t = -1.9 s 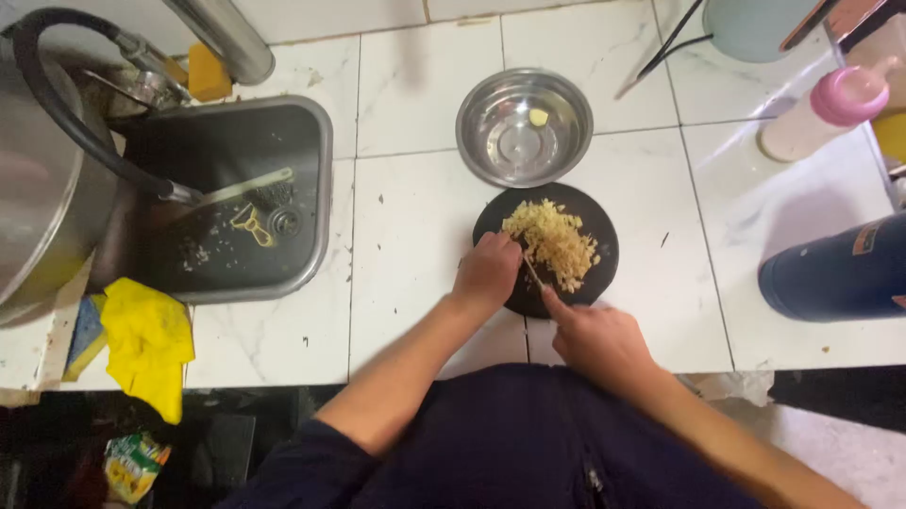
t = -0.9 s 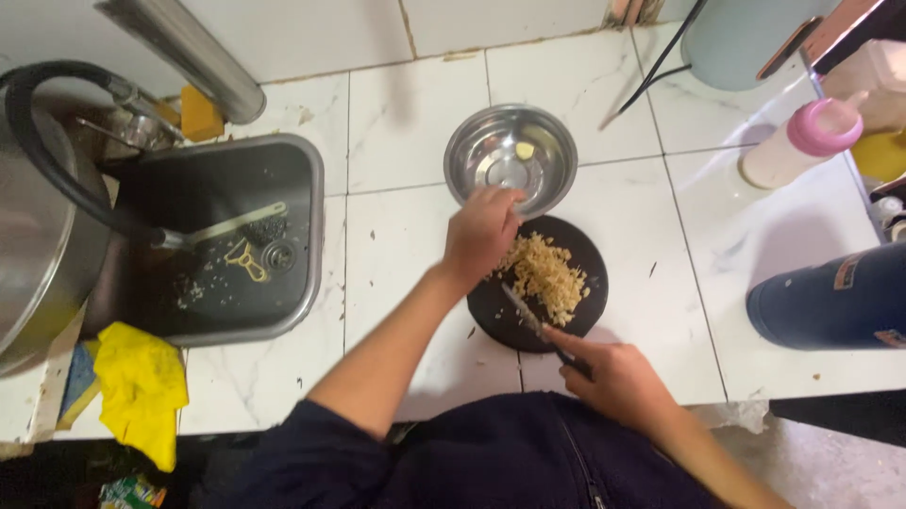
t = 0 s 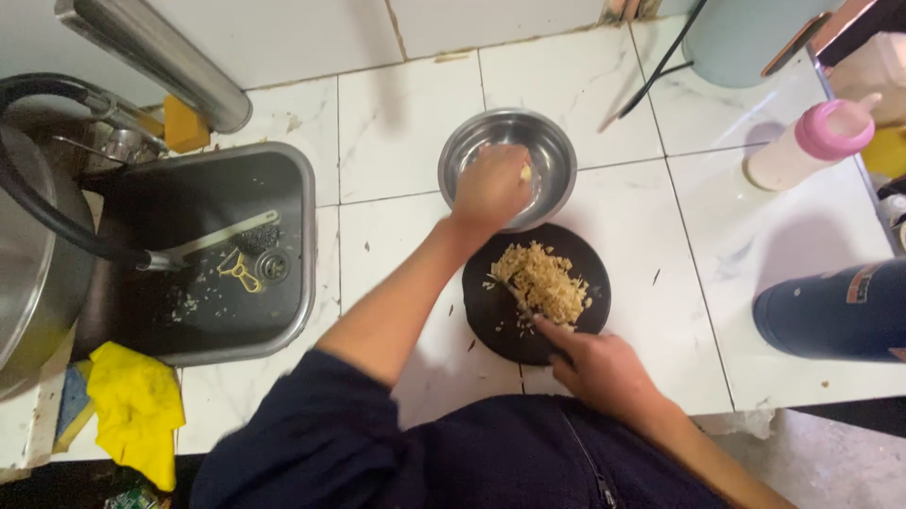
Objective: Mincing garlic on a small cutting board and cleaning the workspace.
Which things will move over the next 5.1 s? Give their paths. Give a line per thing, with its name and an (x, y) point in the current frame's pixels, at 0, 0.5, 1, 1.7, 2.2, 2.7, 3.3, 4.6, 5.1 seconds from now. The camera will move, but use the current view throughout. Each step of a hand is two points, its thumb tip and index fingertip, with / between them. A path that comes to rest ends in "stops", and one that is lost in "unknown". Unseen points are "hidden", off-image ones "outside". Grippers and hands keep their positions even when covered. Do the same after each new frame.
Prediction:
small blue-handled knife: (532, 315) (546, 329) (544, 329) (537, 327) (540, 329) (535, 321) (541, 327) (561, 338) (536, 320)
peeled garlic clove: (525, 173) (512, 303) (517, 305) (515, 309) (517, 306) (514, 304) (513, 305) hidden hidden
left hand: (517, 172)/(525, 172) (505, 310)/(507, 286) (507, 306)/(514, 300) (511, 310)/(515, 303) (512, 308)/(515, 300) (507, 308)/(512, 302) (508, 309)/(510, 299) (513, 311)/(514, 301) (512, 299)/(507, 304)
right hand: (558, 357)/(537, 314) (571, 381)/(553, 331) (574, 381)/(554, 339) (564, 372)/(545, 330) (569, 380)/(549, 336) (563, 369)/(542, 327) (568, 378)/(548, 334) (580, 387)/(563, 339) (565, 368)/(542, 327)

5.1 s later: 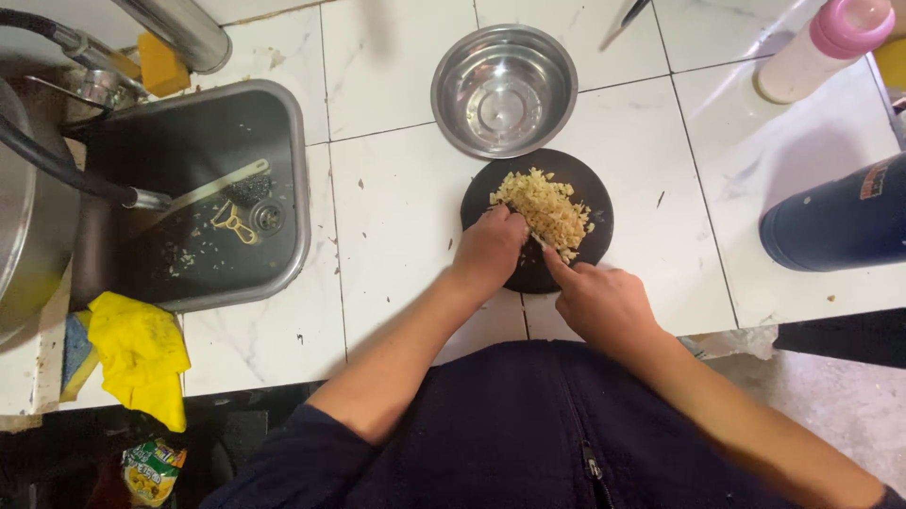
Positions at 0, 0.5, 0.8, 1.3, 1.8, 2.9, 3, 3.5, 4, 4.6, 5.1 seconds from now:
small blue-handled knife: (544, 246) (545, 244) (547, 247) (548, 250) (544, 249) (545, 250) (543, 250) (543, 248) (543, 241) (544, 236) (579, 246)
left hand: (517, 229)/(512, 235) (521, 229)/(512, 236) (518, 233)/(515, 236) (514, 230)/(510, 236) (516, 228)/(509, 234) (515, 226)/(512, 233) (516, 223)/(509, 235) (513, 225)/(509, 236) (514, 225)/(513, 234) (518, 217)/(510, 232) (539, 228)/(525, 241)
right hand: (573, 292)/(549, 253) (568, 289)/(546, 249) (574, 298)/(551, 252) (574, 298)/(551, 260) (574, 295)/(548, 253) (569, 298)/(546, 255) (566, 299)/(543, 255) (565, 299)/(543, 253) (566, 290)/(545, 246) (570, 280)/(550, 242) (592, 275)/(608, 255)

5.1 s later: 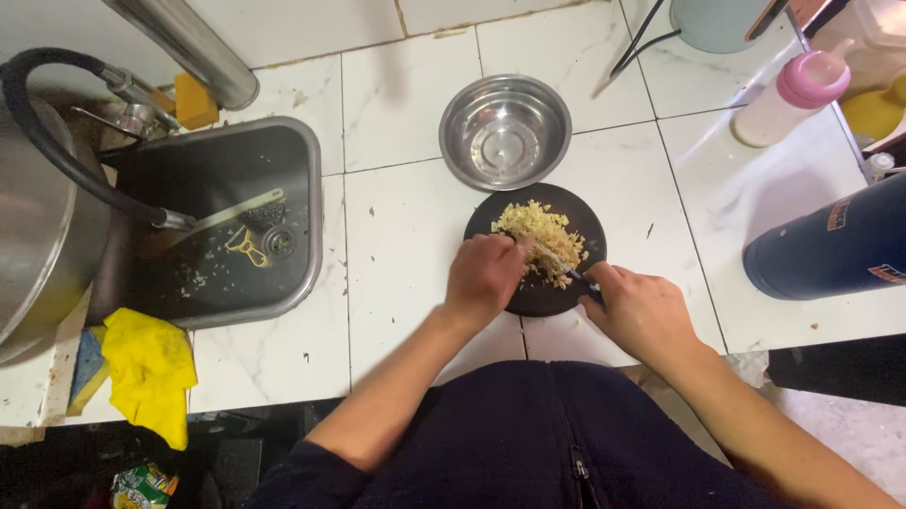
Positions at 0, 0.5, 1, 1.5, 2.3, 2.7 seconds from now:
small blue-handled knife: (569, 271) (589, 291) (629, 267) (624, 249) (602, 263) (587, 249)
left hand: (532, 254)/(519, 267) (538, 256)/(540, 254) (543, 251)/(531, 257) (533, 251)/(533, 254) (541, 270)/(535, 269) (563, 274)/(558, 268)
right hand: (582, 300)/(597, 282) (610, 317)/(628, 300) (641, 296)/(650, 279) (630, 276)/(637, 255) (610, 289)/(624, 290) (583, 293)/(583, 273)

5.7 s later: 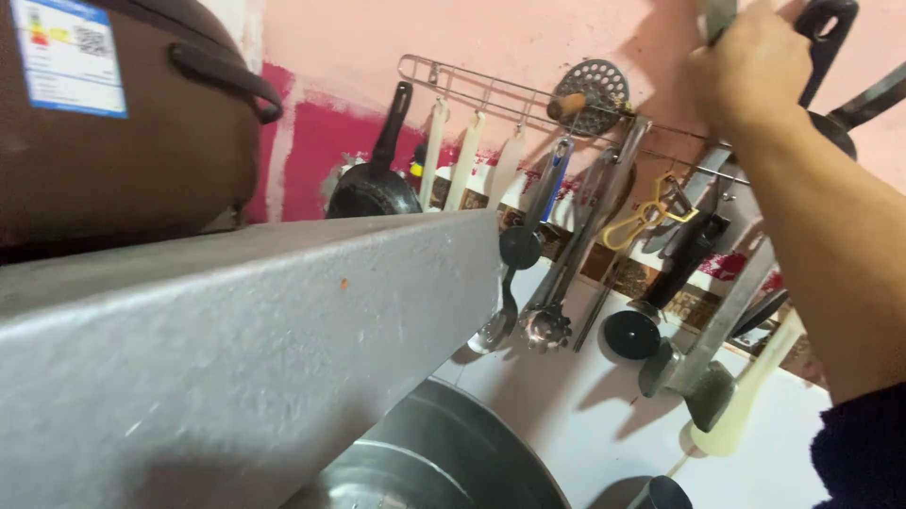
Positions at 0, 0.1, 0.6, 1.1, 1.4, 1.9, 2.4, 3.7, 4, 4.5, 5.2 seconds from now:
large wooden-handled knife: (719, 20) (677, 92) (493, 482) outside outside outside outside outside outside outside outside
right hand: (711, 47)/(742, 44) (681, 28)/(688, 51) (535, 495)/(527, 450) outside/(621, 488) outside outside outside outside outside outside outside

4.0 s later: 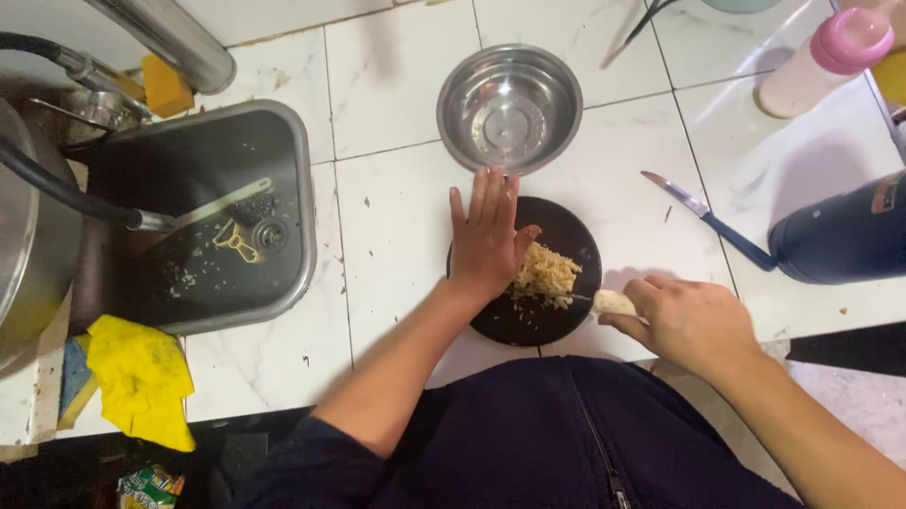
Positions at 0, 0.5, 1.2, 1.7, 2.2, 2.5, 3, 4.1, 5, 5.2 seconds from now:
large wooden-handled knife: (583, 298) (589, 299) (580, 291) (578, 299) (577, 302) (577, 289) (569, 263) (568, 225) (575, 227) (574, 243)
left hand: (540, 227)/(514, 176) (523, 208)/(497, 162) (514, 207)/(488, 160) (503, 220)/(482, 174) (508, 220)/(481, 176) (511, 212)/(488, 166) (502, 185)/(480, 148) (496, 162)/(477, 114) (502, 158)/(478, 115) (501, 161)/(473, 120)
right hand: (609, 319)/(648, 308) (607, 313)/(646, 299) (601, 313)/(641, 298) (597, 318)/(646, 313) (603, 323)/(639, 308) (604, 314)/(644, 301) (599, 283)/(634, 267) (593, 246)/(620, 229) (600, 250)/(636, 236) (605, 256)/(641, 243)

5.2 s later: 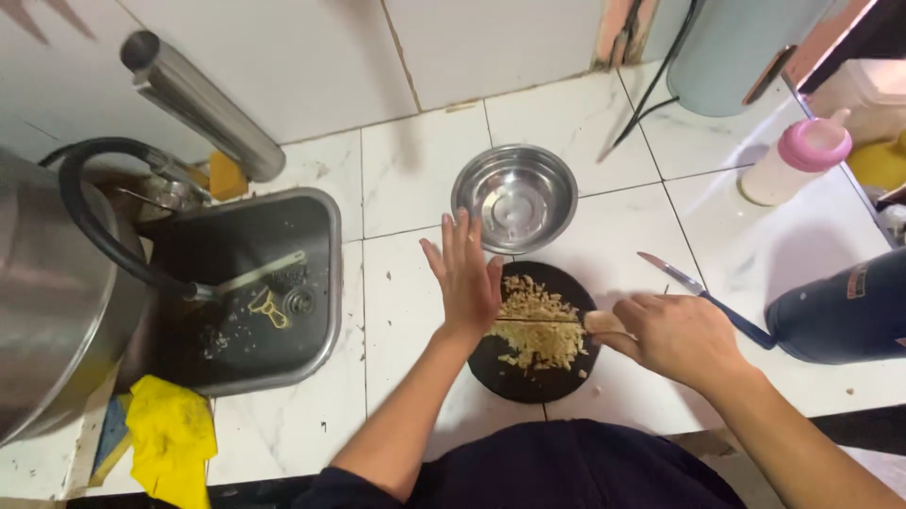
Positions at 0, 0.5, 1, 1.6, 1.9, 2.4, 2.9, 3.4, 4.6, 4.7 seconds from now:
large wooden-handled knife: (572, 321) (570, 327) (573, 347) (573, 351) (575, 368) (573, 349) (576, 336) (578, 318) (570, 328) (570, 329)
left hand: (504, 249)/(480, 215) (504, 260)/(481, 228) (507, 280)/(487, 247) (503, 287)/(487, 253) (496, 292)/(482, 257) (505, 284)/(490, 252) (504, 360)/(487, 310) (511, 356)/(489, 307) (505, 370)/(483, 318) (504, 369)/(483, 318)
right hand: (601, 333)/(634, 321) (597, 349)/(632, 337) (599, 365)/(627, 353) (597, 376)/(626, 364) (594, 384)/(623, 358) (592, 363)/(628, 358) (597, 352)/(610, 324) (594, 328)/(609, 305) (589, 337)/(604, 315) (590, 339)/(605, 315)

